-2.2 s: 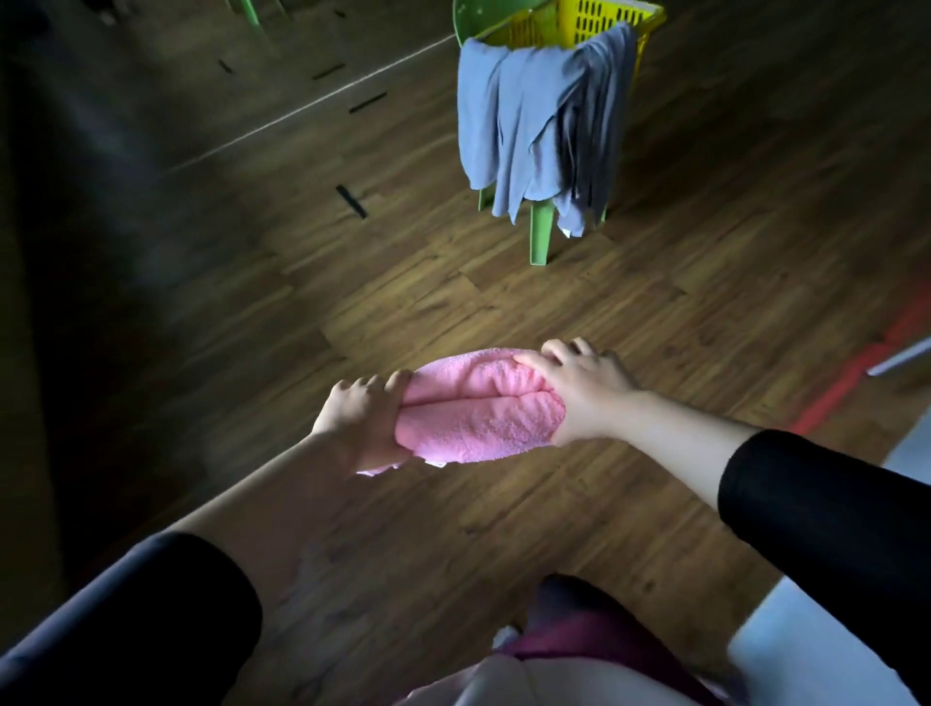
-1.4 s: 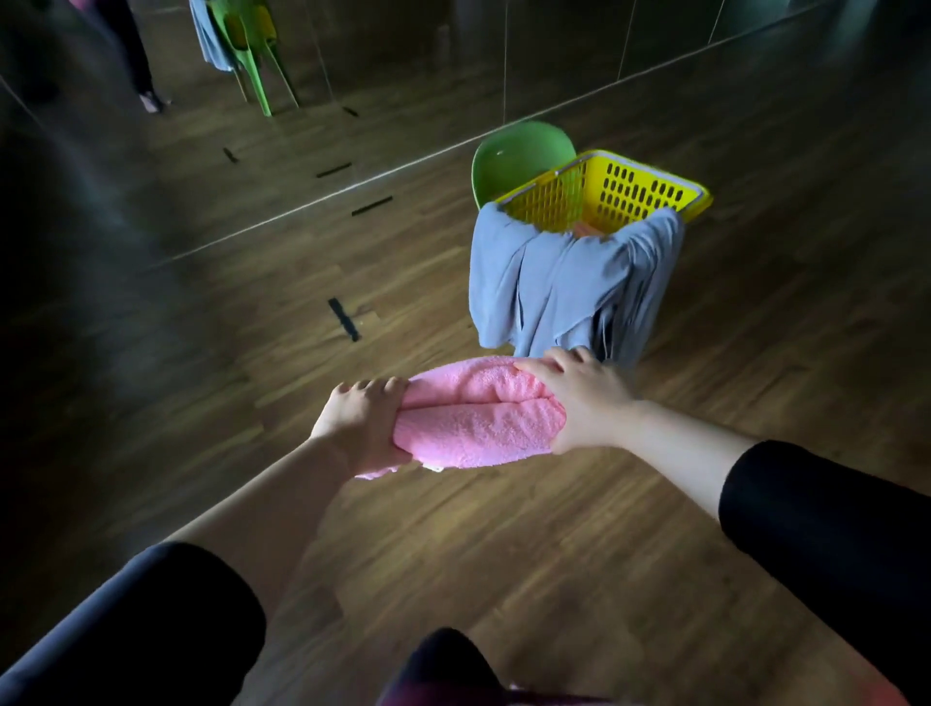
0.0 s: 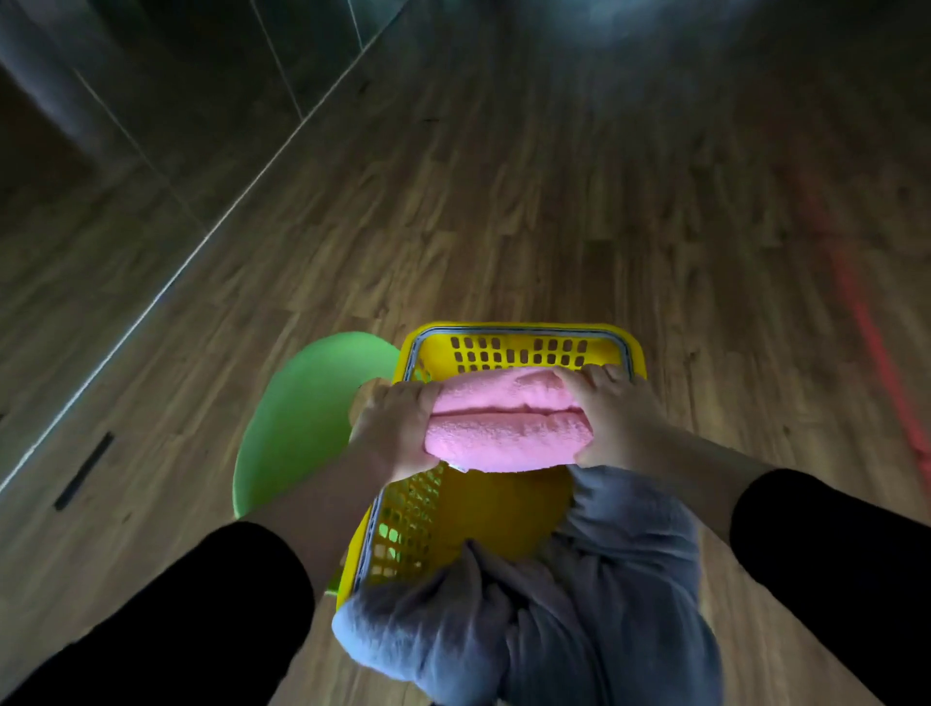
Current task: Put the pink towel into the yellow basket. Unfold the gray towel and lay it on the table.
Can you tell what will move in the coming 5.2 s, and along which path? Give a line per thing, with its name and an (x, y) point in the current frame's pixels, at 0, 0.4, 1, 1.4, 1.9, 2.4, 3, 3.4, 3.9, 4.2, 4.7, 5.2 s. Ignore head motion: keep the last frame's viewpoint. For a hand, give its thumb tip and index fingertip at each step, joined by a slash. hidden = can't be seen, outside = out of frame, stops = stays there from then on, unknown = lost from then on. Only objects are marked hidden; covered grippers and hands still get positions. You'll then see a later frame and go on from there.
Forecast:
pink towel: (506, 419) (514, 392) (513, 415) stops
gray towel: (633, 582) (633, 582) (633, 582) (633, 582) (633, 582) (633, 582) (625, 568) (681, 550) outside outside outside outside
left hand: (440, 461)/(441, 391) (455, 419)/(462, 354) (462, 434)/(474, 385) (467, 438)/(467, 380) (504, 445)/(490, 398) (610, 483)/(581, 456) (655, 525)/(642, 527) (733, 498)/(726, 512) outside outside outside outside
right hand: (579, 461)/(560, 365) (564, 429)/(566, 349) (565, 409)/(563, 375) (563, 404)/(559, 378) (557, 411)/(559, 397) (683, 452)/(674, 439) (676, 490)/(680, 490) (767, 447)/(758, 444) outside outside outside outside

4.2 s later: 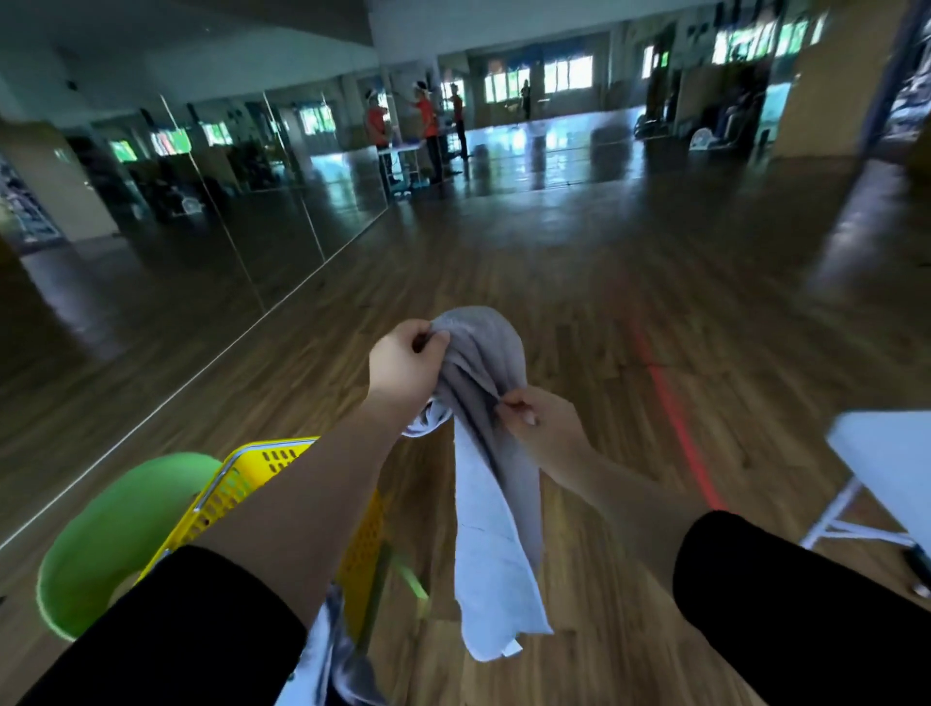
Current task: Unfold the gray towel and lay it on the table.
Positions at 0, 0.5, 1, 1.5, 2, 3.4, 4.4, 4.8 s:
gray towel: (492, 473) (636, 413) (699, 392) (613, 314) (562, 284) (664, 269) (652, 260) (659, 265)
left hand: (439, 331)/(439, 338) (596, 278)/(590, 279) (639, 266)/(650, 272) (532, 188)/(535, 195) (510, 188)/(511, 199) (654, 180)/(655, 180) (654, 157)/(652, 171) (649, 144)/(653, 151)
right hand: (501, 408)/(495, 411) (648, 254)/(644, 258) (669, 238)/(672, 242) (663, 221)/(670, 219) (652, 175)/(652, 183) (655, 158)/(652, 160) (667, 145)/(667, 147) (662, 169)/(665, 170)

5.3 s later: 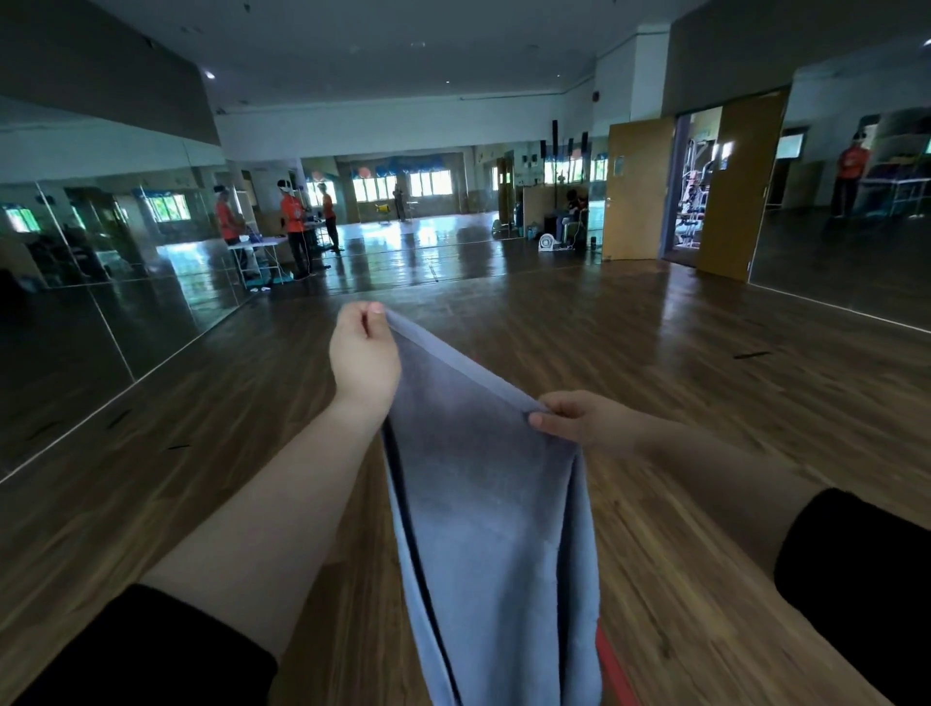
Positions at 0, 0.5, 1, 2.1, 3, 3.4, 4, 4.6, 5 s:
gray towel: (492, 531) (558, 536) (575, 533) (533, 453) (666, 355) (719, 348) (833, 345) outside outside
left hand: (370, 302)/(382, 314) (496, 377)/(511, 376) (520, 358)/(504, 374) (440, 270)/(428, 281) (588, 192)/(574, 212) (644, 182)/(628, 202) (819, 145)/(801, 163) outside unknown
right hand: (527, 419)/(547, 437) (527, 361)/(518, 370) (553, 382)/(569, 389) (698, 302)/(693, 297) (834, 203)/(821, 206) (868, 219)/(867, 211) outside outside unknown

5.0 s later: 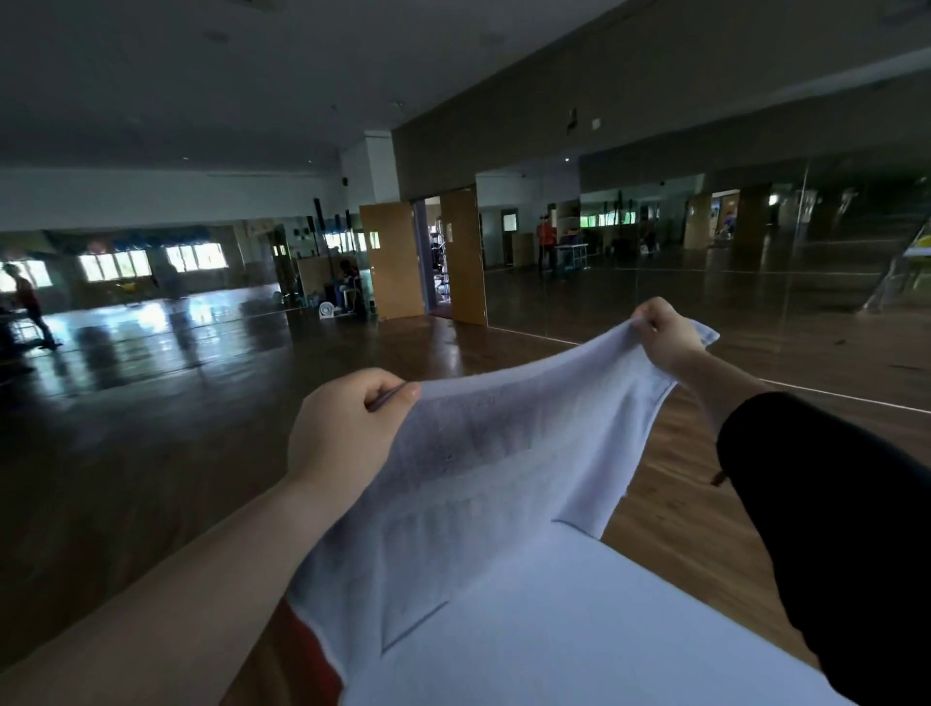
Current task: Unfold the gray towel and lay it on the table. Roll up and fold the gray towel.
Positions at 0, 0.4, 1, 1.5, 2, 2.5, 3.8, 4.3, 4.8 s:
gray towel: (473, 488) (600, 512) outside hidden hidden hidden hidden hidden outside
left hand: (412, 381)/(408, 403) (558, 415)/(554, 450) unknown
right hand: (641, 317)/(638, 320) (772, 344)/(764, 349) outside outside unknown

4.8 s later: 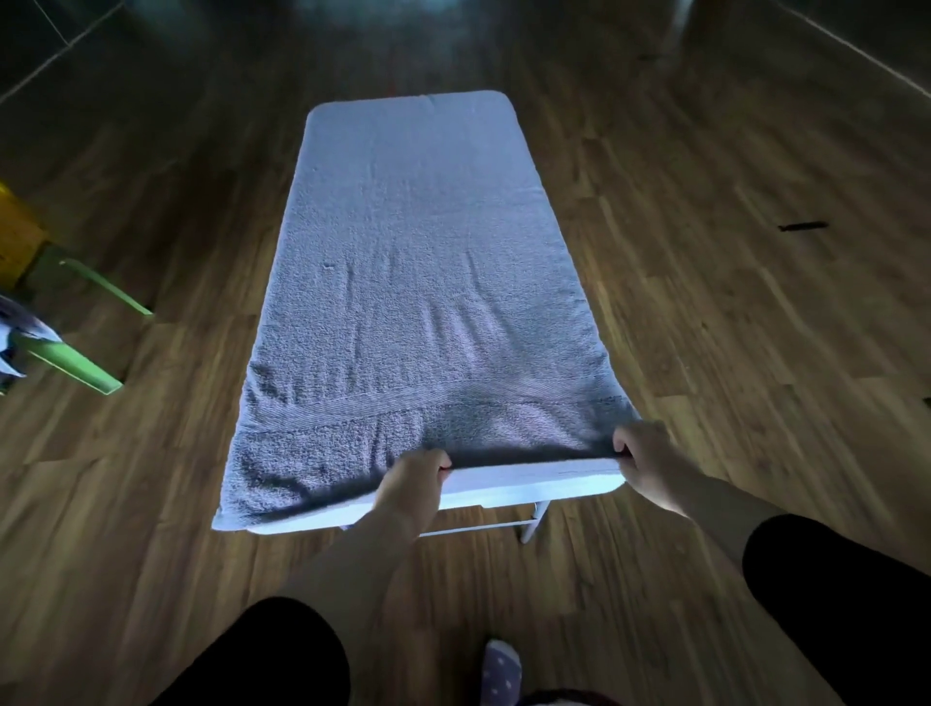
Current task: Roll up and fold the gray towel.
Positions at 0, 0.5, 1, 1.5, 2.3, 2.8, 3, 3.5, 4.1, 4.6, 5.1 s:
gray towel: (417, 288) (420, 290) (410, 288) (393, 280) (373, 284) (392, 283) (402, 282) (421, 278) (435, 278) (433, 279) (421, 272)
left hand: (444, 464)/(447, 464) (444, 469)/(436, 460) (404, 503)/(408, 478) (283, 515)/(303, 483) (247, 493)/(260, 474) (396, 500)/(410, 469) (416, 490)/(427, 473) (420, 479)/(423, 463) (424, 477)/(421, 465) (387, 495)/(404, 466) (337, 471)/(349, 456)
right hand: (625, 461)/(623, 462) (640, 465)/(635, 466) (503, 489)/(486, 469) (468, 491)/(461, 469) (464, 477)/(459, 470) (481, 493)/(456, 472) (513, 497)/(487, 469) (629, 485)/(606, 467) (648, 471)/(641, 463) (596, 498)/(584, 474) (595, 441)/(592, 438)

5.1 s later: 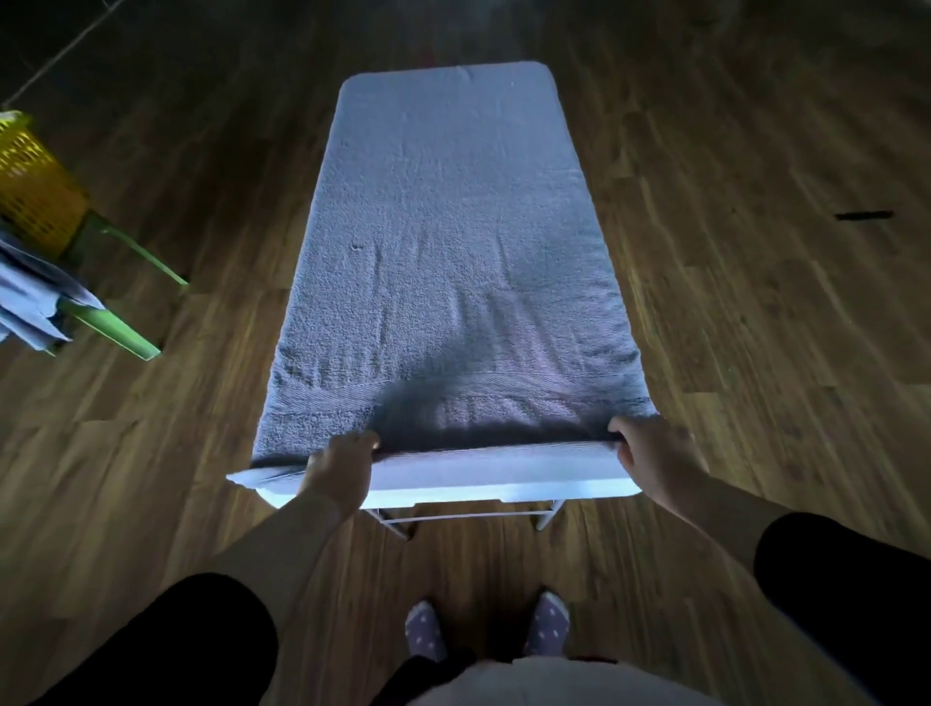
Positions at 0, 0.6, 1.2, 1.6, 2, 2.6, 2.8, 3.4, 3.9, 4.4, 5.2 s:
gray towel: (451, 262) (452, 258) (455, 258) (447, 259) (429, 262) (419, 265) (419, 264) (439, 253) (440, 250) (440, 239) (438, 231)
left hand: (360, 457)/(372, 443) (473, 472)/(471, 434) (460, 465)/(468, 431) (413, 494)/(423, 455) (254, 470)/(270, 467) (239, 454)/(256, 434) (348, 473)/(354, 457) (336, 438)/(337, 426) (356, 447)/(341, 431) (320, 412)/(321, 406) (327, 397)/(330, 378)
right hand: (622, 445)/(619, 441) (666, 447)/(644, 427) (629, 420)/(611, 413) (515, 476)/(492, 445) (494, 456)/(489, 445) (495, 463)/(487, 445) (508, 475)/(489, 439) (603, 438)/(592, 422) (602, 438)/(598, 411) (610, 391)/(603, 391) (588, 400)/(581, 380)

